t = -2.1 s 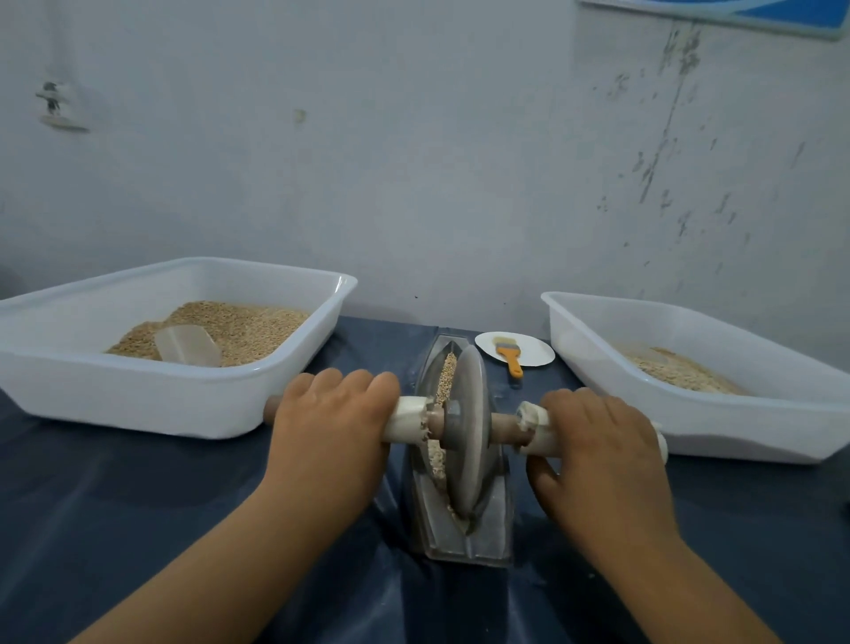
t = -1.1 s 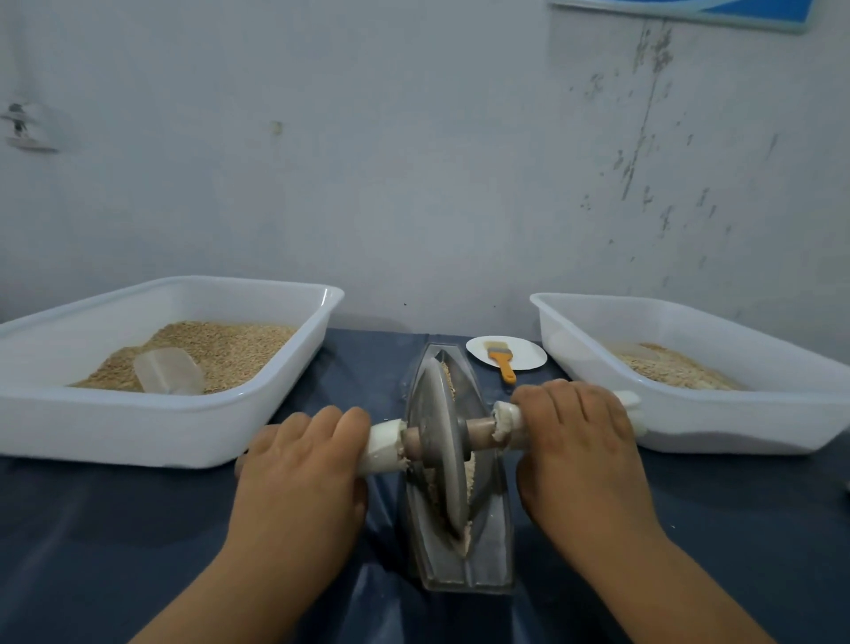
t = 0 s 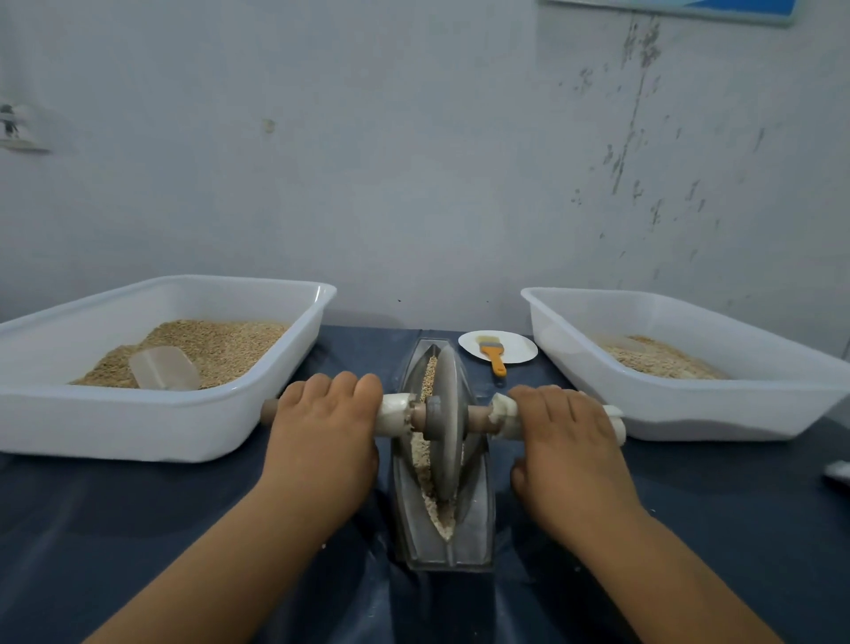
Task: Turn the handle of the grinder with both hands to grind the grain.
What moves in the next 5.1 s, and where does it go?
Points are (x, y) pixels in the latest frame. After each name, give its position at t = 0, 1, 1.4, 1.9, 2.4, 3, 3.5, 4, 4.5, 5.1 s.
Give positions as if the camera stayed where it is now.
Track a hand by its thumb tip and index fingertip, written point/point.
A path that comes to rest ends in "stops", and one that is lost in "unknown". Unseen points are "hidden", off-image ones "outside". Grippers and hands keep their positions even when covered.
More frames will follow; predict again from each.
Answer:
left hand: (376, 425)/(377, 403) (361, 416)/(373, 389) (349, 438)/(372, 404) (339, 451)/(360, 422) (353, 443)/(366, 413) (355, 434)/(368, 398) (362, 429)/(378, 394) (348, 446)/(367, 412) (349, 466)/(360, 424) (341, 465)/(361, 427)
right hand: (517, 453)/(503, 381) (514, 444)/(497, 380) (537, 510)/(519, 419) (522, 485)/(511, 396) (512, 461)/(508, 379) (508, 428)/(493, 358) (522, 464)/(511, 386) (526, 468)/(517, 393) (530, 459)/(515, 408) (542, 464)/(524, 422)

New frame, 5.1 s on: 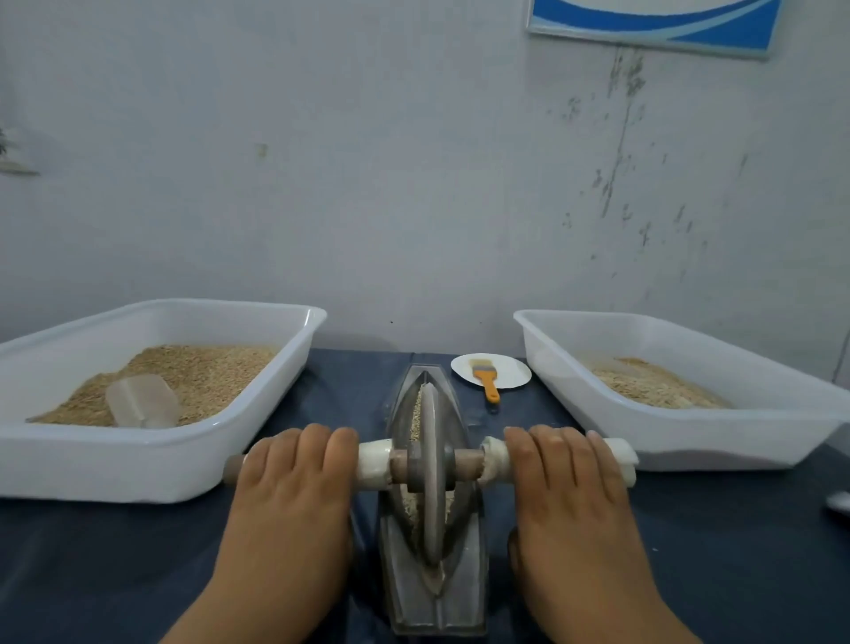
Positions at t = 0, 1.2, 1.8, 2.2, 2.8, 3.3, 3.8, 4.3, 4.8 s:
metal grinding wheel with axle handles: (432, 465) (430, 445) (428, 463) (428, 455) (437, 462) (434, 458) (440, 448) (428, 445) (429, 444)
left hand: (325, 506)/(348, 464) (342, 491)/(357, 443) (313, 526)/(333, 473) (329, 517)/(344, 467) (323, 506)/(340, 458) (324, 514)/(343, 459) (354, 472)/(368, 417) (359, 479)/(365, 413) (358, 481)/(366, 413)
right hand: (538, 505)/(519, 456) (510, 466)/(498, 400) (522, 520)/(507, 441) (516, 526)/(503, 434) (540, 585)/(517, 462) (526, 553)/(512, 440) (514, 514)/(510, 404) (502, 476)/(494, 385) (507, 476)/(495, 394)

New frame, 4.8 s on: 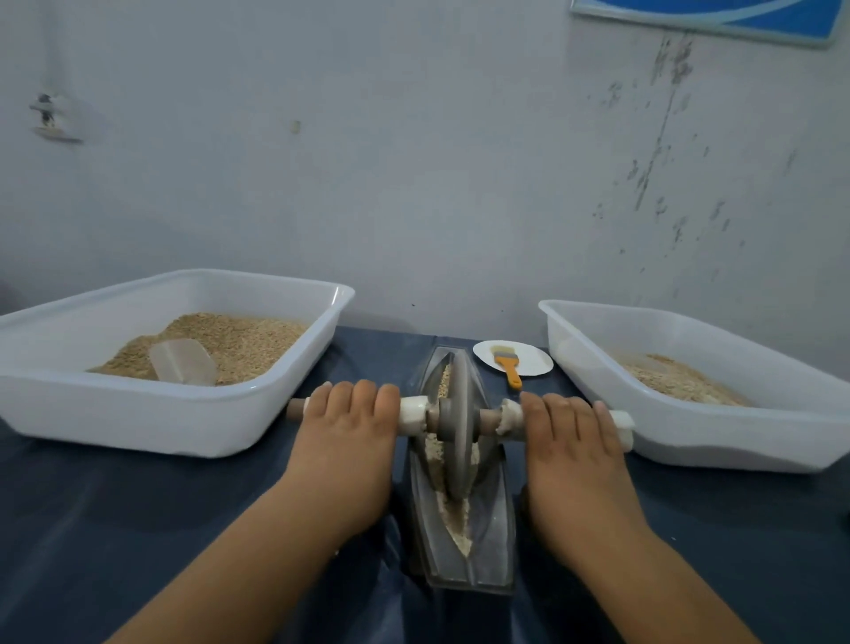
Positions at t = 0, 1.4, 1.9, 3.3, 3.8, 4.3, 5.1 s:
metal grinding wheel with axle handles: (457, 420) (457, 415) (462, 419) (463, 422) (457, 411) (459, 407) (470, 383)
left hand: (387, 449)/(397, 386) (376, 446)/(392, 391) (373, 449)/(389, 403) (363, 451)/(383, 410) (370, 435)/(387, 397) (380, 412)/(389, 390) (410, 370)/(409, 358)
right hand: (531, 455)/(524, 376) (520, 437)/(514, 372) (527, 445)/(519, 381) (528, 475)/(524, 400) (529, 422)/(517, 405) (511, 410)/(519, 406) (509, 420)/(511, 409)

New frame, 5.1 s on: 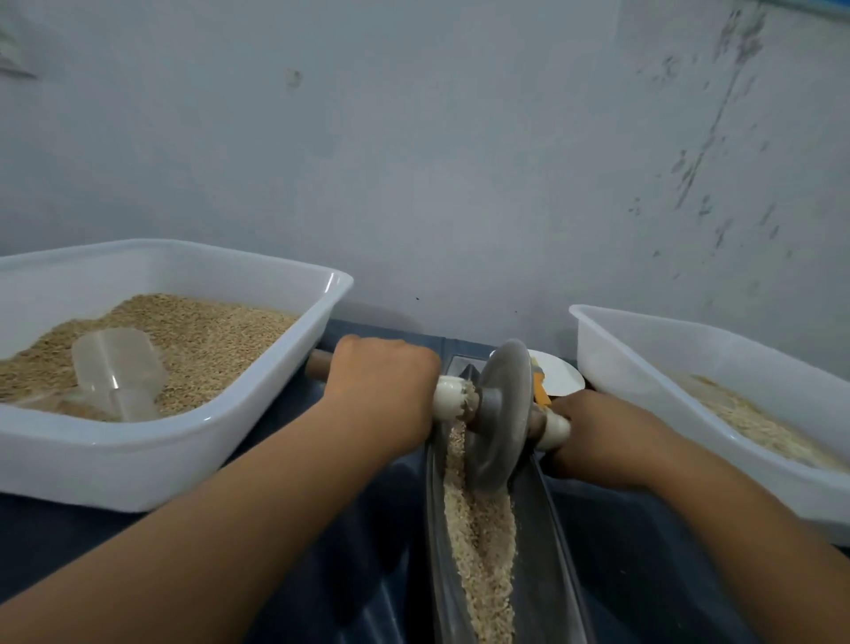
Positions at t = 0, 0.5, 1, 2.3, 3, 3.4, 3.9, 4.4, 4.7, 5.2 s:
metal grinding wheel with axle handles: (499, 413) (485, 405) (495, 420) (489, 398) (484, 401) (483, 401) (491, 412) (479, 402) (490, 404) (488, 413)
left hand: (422, 392)/(423, 377) (413, 405)/(413, 381) (404, 407)/(414, 389) (417, 392)/(421, 373) (418, 398)/(418, 378) (418, 400)/(418, 379) (414, 399)/(418, 384) (416, 398)/(416, 379) (424, 394)/(423, 378) (417, 399)/(417, 387)
right hand: (547, 464)/(549, 449) (533, 445)/(545, 432) (545, 470)/(552, 456) (539, 452)/(543, 444) (539, 454)/(540, 441) (534, 457)/(537, 438) (542, 469)/(543, 451) (534, 451)/(538, 436) (538, 462)/(539, 444) (539, 466)/(544, 450)

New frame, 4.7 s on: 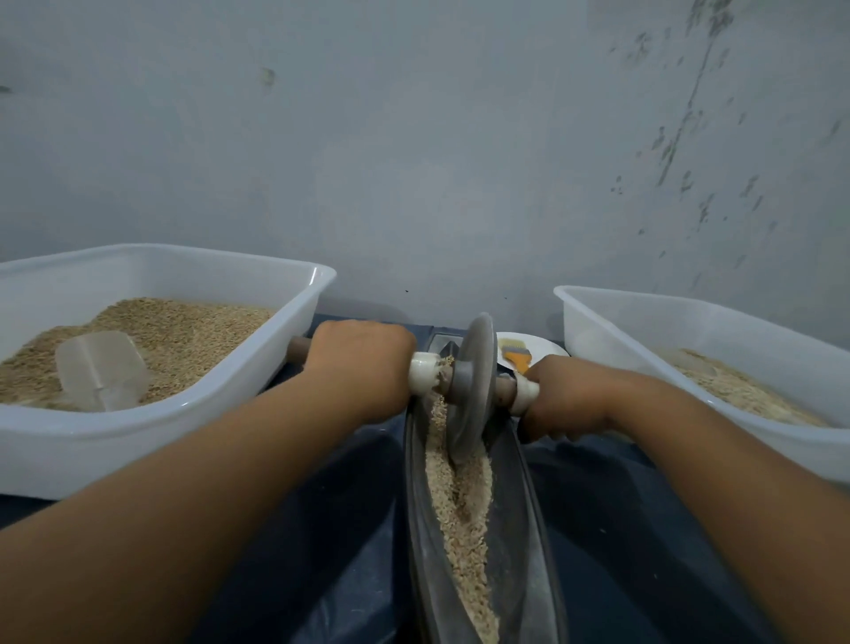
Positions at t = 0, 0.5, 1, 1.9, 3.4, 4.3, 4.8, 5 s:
metal grinding wheel with axle handles: (471, 384) (470, 393) (471, 384) (462, 368) (471, 453) (494, 489) (478, 486) (477, 465)
left hand: (406, 378)/(403, 362) (399, 383)/(397, 371) (403, 378)/(399, 364) (400, 379)/(395, 361) (373, 438)/(370, 427) (353, 512)/(365, 478) (328, 512)/(323, 482) (326, 461)/(316, 445)
right hand: (522, 438)/(522, 421) (523, 442)/(528, 426) (521, 435)/(523, 421) (515, 416)/(519, 398) (548, 476)/(568, 466) (573, 523)/(605, 519) (570, 515)/(605, 497) (562, 499)/(597, 489)

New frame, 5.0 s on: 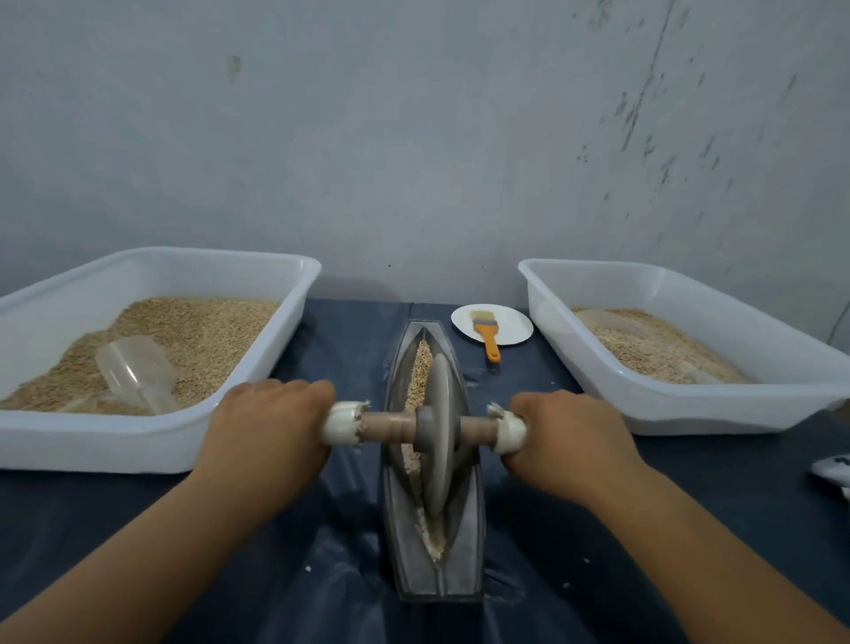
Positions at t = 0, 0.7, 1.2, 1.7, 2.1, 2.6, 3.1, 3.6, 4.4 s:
metal grinding wheel with axle handles: (437, 429) (445, 435) (438, 441) (431, 443) (443, 445) (443, 448) (438, 442) (432, 450) (426, 428)
left hand: (325, 434)/(317, 424) (332, 440)/(330, 426) (333, 464)/(333, 445) (333, 475)/(331, 460) (337, 469)/(337, 452) (334, 471)/(336, 455) (339, 467)/(336, 452) (336, 479)/(326, 465) (337, 451)/(335, 441)
right hand: (501, 448)/(525, 440) (507, 452)/(528, 447) (505, 452)/(524, 443) (499, 446)/(514, 435) (505, 453)/(521, 443) (503, 475)/(528, 461) (506, 471)/(521, 453) (504, 472)/(519, 449) (491, 435)/(501, 421)

